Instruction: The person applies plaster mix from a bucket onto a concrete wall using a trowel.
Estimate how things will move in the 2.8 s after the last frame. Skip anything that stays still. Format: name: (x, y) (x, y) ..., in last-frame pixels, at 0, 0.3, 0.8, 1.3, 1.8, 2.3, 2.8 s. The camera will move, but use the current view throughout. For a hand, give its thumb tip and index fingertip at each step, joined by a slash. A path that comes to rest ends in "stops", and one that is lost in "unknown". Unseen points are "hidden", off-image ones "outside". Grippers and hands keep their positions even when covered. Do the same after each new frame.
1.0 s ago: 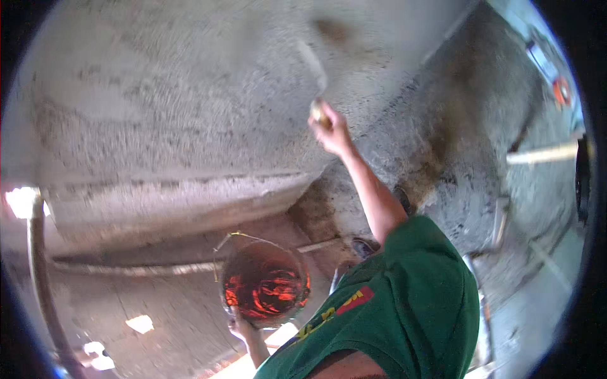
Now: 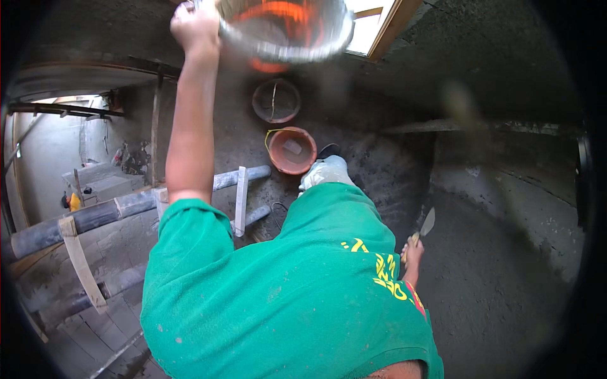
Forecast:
steel trowel with wooden handle: (421, 233) (416, 204) (411, 208) (380, 156) (370, 164) (368, 156) (376, 163)
clear plastic cup: (292, 147) (292, 147) (292, 147) (292, 147) (291, 142) (296, 121) (294, 137)
left hand: outside/(205, 3) outside/(248, 3) (274, 205)/(269, 214) (294, 153)/(290, 156) (299, 137)/(289, 140) (298, 114)/(295, 114) (298, 128)/(292, 131)
right hand: (408, 238)/(410, 238) (401, 218)/(407, 215) (406, 225)/(409, 226) (378, 171)/(380, 171) (369, 176)/(371, 176) (367, 170)/(369, 171) (372, 176)/(375, 177)

